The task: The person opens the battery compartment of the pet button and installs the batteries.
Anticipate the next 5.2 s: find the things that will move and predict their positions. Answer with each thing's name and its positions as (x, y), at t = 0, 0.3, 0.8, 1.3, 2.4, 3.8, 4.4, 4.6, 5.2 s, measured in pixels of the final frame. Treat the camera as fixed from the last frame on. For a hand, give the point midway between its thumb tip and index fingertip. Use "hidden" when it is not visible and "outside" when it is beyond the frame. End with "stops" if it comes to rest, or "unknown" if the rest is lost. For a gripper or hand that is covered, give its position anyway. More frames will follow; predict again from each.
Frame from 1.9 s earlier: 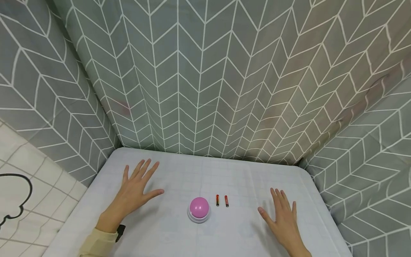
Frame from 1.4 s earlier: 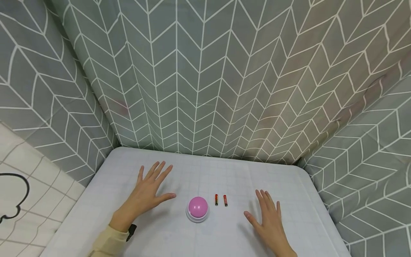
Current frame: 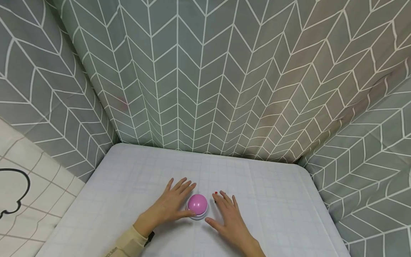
pink and white pet button: (197, 206) (197, 206) (197, 206) (197, 207) (196, 209) (197, 215) (197, 211) stops
left hand: (194, 201) (195, 205) (195, 208) (196, 208) (197, 211) (197, 216) (197, 216) (197, 217) (197, 212)
right hand: (208, 209) (205, 212) (203, 213) (203, 213) (205, 215) (203, 217) (203, 215) stops

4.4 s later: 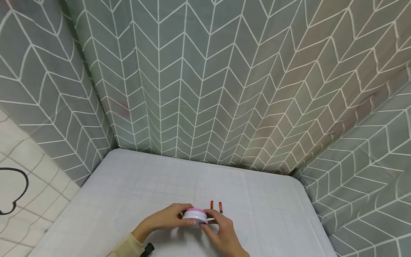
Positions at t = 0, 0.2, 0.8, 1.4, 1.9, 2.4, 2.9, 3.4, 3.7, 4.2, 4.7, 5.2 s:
right hand: (200, 221) (200, 220) (201, 219) (201, 216) (198, 223) (196, 227) (196, 229) stops

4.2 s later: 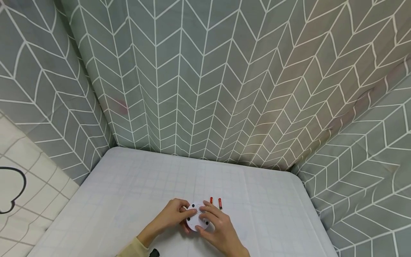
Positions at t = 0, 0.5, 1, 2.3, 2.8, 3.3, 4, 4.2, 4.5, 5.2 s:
white battery cover: (196, 222) (196, 223) (196, 223) (196, 227) (196, 228) (197, 230) (198, 228) (202, 227) (208, 224) (226, 221)
right hand: (196, 225) (197, 226) (196, 227) (195, 226) (194, 228) (197, 228) (200, 229) (204, 228) (211, 226) (229, 225)

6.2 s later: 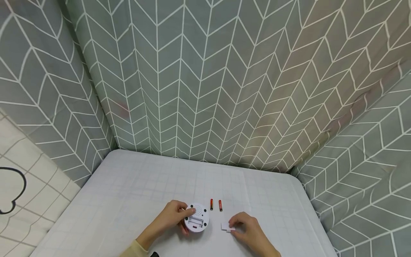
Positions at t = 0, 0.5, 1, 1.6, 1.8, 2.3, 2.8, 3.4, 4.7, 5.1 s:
red and black battery: (211, 204) (211, 204) (211, 204) (211, 205) (212, 206) (211, 207) (212, 206) (214, 205) (198, 222) (196, 224)
right hand: (230, 232) (229, 223) (214, 210) (211, 209) (211, 208) (209, 208) (209, 208) (210, 207) (194, 227) (192, 229)

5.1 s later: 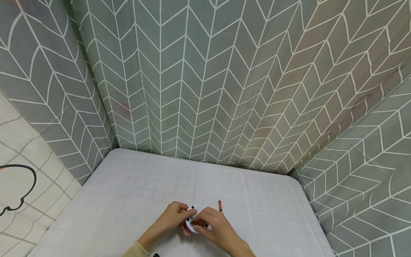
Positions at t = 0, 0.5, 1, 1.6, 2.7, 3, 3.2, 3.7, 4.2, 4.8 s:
right hand: (192, 229) (193, 224) (195, 213) (193, 213) (191, 217) (191, 217) (191, 217) (194, 216) (202, 212) (219, 209)

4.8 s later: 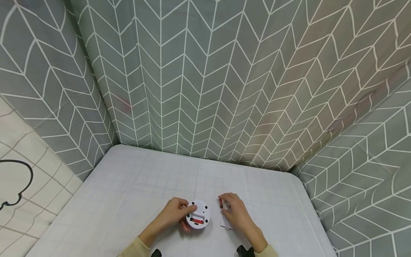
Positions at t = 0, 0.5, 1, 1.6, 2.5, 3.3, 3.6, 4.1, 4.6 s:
red and black battery: (221, 203) (222, 202) (221, 203) (219, 205) (208, 213) (202, 216) (202, 215) (199, 214) (198, 215)
right hand: (220, 206) (220, 206) (219, 206) (216, 208) (206, 216) (200, 220) (206, 214) (204, 219) (203, 219)

